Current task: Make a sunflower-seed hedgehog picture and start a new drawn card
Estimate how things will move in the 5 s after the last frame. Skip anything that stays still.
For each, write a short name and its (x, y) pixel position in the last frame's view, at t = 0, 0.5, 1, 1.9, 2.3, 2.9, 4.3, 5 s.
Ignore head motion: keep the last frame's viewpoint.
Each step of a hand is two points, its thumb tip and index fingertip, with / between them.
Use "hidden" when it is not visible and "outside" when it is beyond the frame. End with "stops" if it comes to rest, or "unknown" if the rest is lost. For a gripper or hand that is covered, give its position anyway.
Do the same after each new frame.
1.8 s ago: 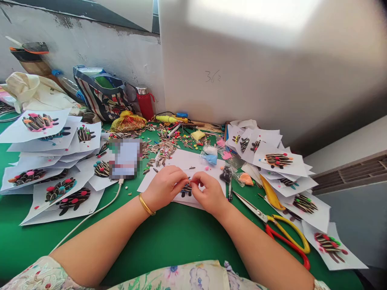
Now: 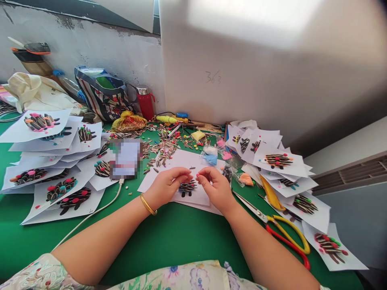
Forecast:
left hand: (187, 177)/(191, 173) (186, 174)/(185, 173) (187, 176)/(188, 174) (189, 180)/(192, 178) (190, 181)/(189, 183) (189, 180)/(188, 186) (191, 182)/(188, 186) (187, 173)/(189, 178)
right hand: (200, 177)/(197, 176) (209, 171)/(210, 173) (208, 173)/(204, 170) (200, 180)/(193, 176) (200, 180)/(193, 176) (197, 182)/(190, 177) (192, 185)/(187, 179) (194, 177)/(192, 178)

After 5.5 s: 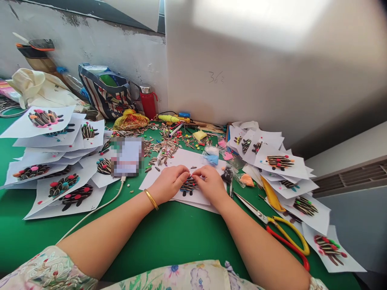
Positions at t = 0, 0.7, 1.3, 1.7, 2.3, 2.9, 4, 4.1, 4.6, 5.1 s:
left hand: (190, 173)/(190, 177) (189, 172)/(189, 176) (186, 170)/(187, 174) (186, 170)/(188, 175) (194, 184)/(195, 180) (193, 183)/(194, 180) (191, 179)/(192, 177) (191, 178)/(191, 176) (192, 180)/(190, 179) (190, 177)/(192, 177)
right hand: (194, 175)/(192, 177) (211, 166)/(207, 166) (216, 173)/(216, 177) (207, 169)/(208, 169) (192, 179)/(192, 183) (193, 180)/(189, 184) (200, 175)/(196, 176) (202, 174)/(198, 171) (208, 168)/(207, 167) (209, 169)/(207, 165)

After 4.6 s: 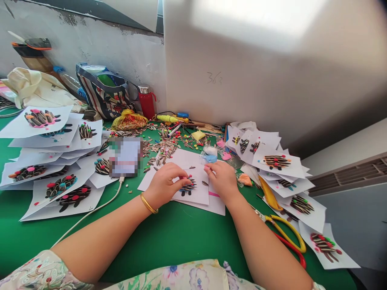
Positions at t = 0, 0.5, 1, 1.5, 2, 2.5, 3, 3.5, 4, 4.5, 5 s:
left hand: (190, 180)/(188, 179) (188, 177)/(191, 177) (190, 180)/(190, 179) (189, 179)/(192, 176) (189, 177)/(192, 176) (188, 174)/(186, 179) (190, 178)/(187, 185) (184, 169)/(184, 177) (182, 172)/(183, 175) stops
right hand: (207, 168)/(205, 167) (208, 169)/(205, 165) (203, 174)/(200, 171) (206, 171)/(204, 171) (206, 170)/(204, 172) (205, 170)/(200, 169) (191, 185)/(187, 180) (193, 180)/(192, 180) (190, 182)/(189, 182) (189, 183)/(188, 182) (190, 180)/(189, 179)

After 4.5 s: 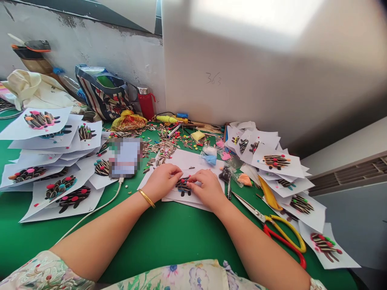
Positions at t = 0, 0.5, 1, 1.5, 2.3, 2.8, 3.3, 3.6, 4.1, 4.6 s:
small red clay ball: hidden hidden hidden hidden (191, 182) (193, 184) (193, 186) (190, 180) (190, 172) hidden
left hand: (182, 173)/(182, 177) (182, 173)/(182, 177) (182, 172)/(182, 176) (183, 172)/(182, 176) (191, 184)/(192, 182) (188, 189)/(192, 189) (189, 189)/(192, 188) (188, 183)/(190, 185) (185, 178)/(192, 174) (185, 178)/(192, 174)
right hand: (188, 184)/(188, 183) (190, 180)/(188, 180) (209, 171)/(206, 169) (204, 171)/(204, 173) (191, 182)/(192, 185) (194, 188)/(192, 190) (193, 187)/(188, 191) (200, 175)/(196, 177) (202, 173)/(198, 171) (208, 171)/(203, 168)

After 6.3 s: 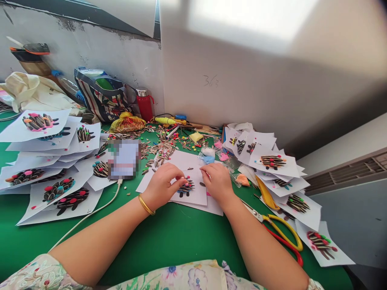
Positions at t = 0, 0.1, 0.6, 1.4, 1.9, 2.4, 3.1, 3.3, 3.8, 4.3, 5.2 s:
small red clay ball: hidden (187, 177) (187, 176) (188, 176) (188, 176) (188, 180) (186, 184) (187, 184) (194, 183) (189, 188) (188, 188)
left hand: (187, 180)/(184, 181) (185, 178)/(188, 177) (184, 176)/(188, 175) (186, 179)/(189, 178) (185, 178)/(189, 176) (187, 180)/(187, 180) (192, 187)/(184, 189) (191, 188)/(186, 191) (186, 191)/(186, 189) stops
right hand: (203, 171)/(200, 171) (202, 172)/(199, 171) (198, 177)/(193, 175) (197, 178)/(193, 176) (197, 178)/(192, 176) (196, 178)/(192, 176) (188, 188)/(185, 183) (186, 189)/(183, 188) (197, 183)/(195, 184) (191, 193)/(190, 191) (188, 194)/(189, 189)

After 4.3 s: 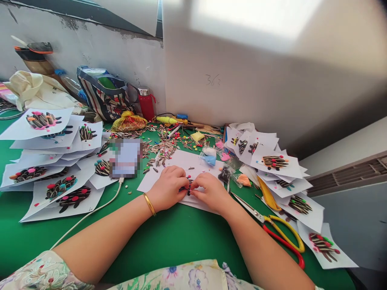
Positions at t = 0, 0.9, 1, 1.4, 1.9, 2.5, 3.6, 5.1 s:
black clay in clear plastic wrap: (225, 175) (225, 175) (225, 175) (226, 172) (229, 170) hidden (233, 175) (233, 175)
left hand: (186, 189)/(187, 189) (187, 188)/(187, 189) (186, 188)/(186, 189) (184, 176)/(182, 179) (179, 170)/(180, 172) (181, 171)/(181, 174) (181, 172)/(181, 176) (176, 170)/(178, 170)
right hand: (192, 192)/(191, 190) (189, 193)/(190, 189) (194, 188)/(197, 183) (221, 172)/(228, 168) (231, 172)/(229, 165) (213, 171)/(212, 171) (199, 183)/(196, 184) (205, 175)/(199, 174)

